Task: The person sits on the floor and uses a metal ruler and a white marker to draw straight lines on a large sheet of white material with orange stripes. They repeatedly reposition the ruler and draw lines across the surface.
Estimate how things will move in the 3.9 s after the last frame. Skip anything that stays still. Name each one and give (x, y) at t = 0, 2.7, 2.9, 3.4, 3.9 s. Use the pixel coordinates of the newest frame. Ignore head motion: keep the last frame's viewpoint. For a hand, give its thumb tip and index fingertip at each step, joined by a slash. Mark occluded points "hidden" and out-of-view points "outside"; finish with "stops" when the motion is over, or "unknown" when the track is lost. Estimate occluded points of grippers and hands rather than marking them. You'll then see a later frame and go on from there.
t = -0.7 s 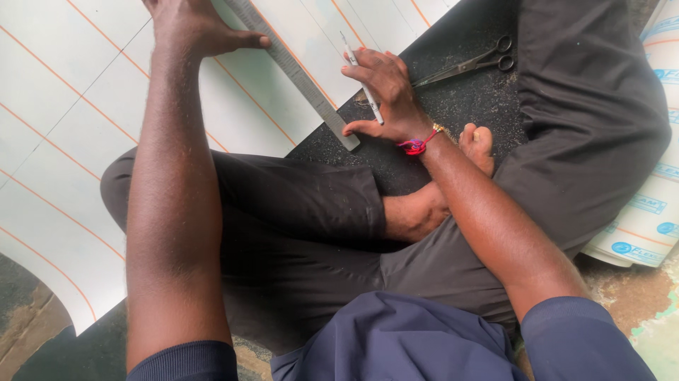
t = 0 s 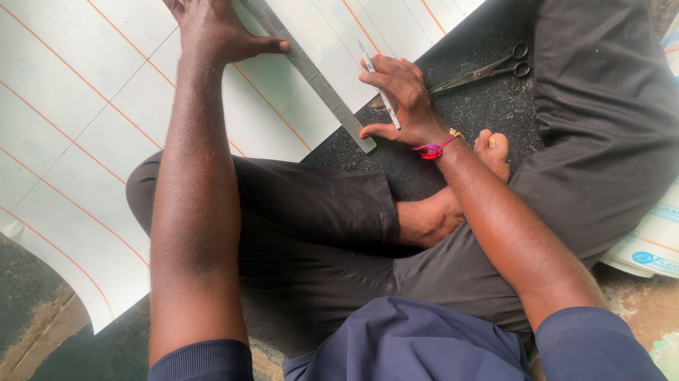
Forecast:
metal ruler: (300, 60) (316, 81) (317, 81) (306, 65) (319, 81)
white marker pen: (380, 89) (388, 97) (388, 97) (388, 95) (392, 100)
right hand: (356, 139)/(362, 77) (363, 146)/(370, 87) (363, 146)/(371, 86) (366, 144)/(372, 86) (370, 147)/(377, 89)

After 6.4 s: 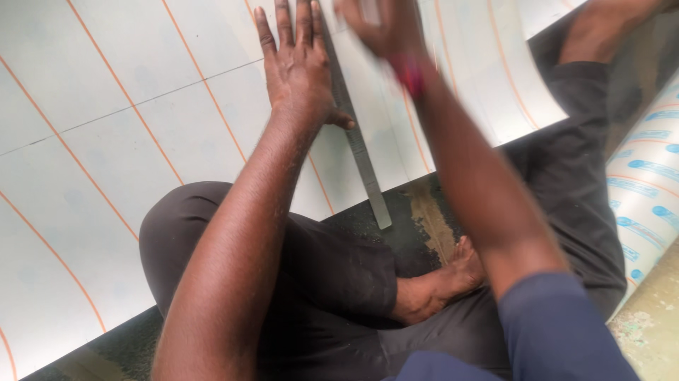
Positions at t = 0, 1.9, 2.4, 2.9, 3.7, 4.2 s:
metal ruler: (350, 119) (336, 112) (337, 113) (326, 102) stops
white marker pen: (369, 11) (402, 145) (403, 145) (401, 149) stops
right hand: (349, 36)/(347, 42) (360, 191)/(390, 129) (362, 191)/(391, 130) (363, 190)/(393, 133) (361, 195)/(389, 138) (362, 197)/(390, 138)

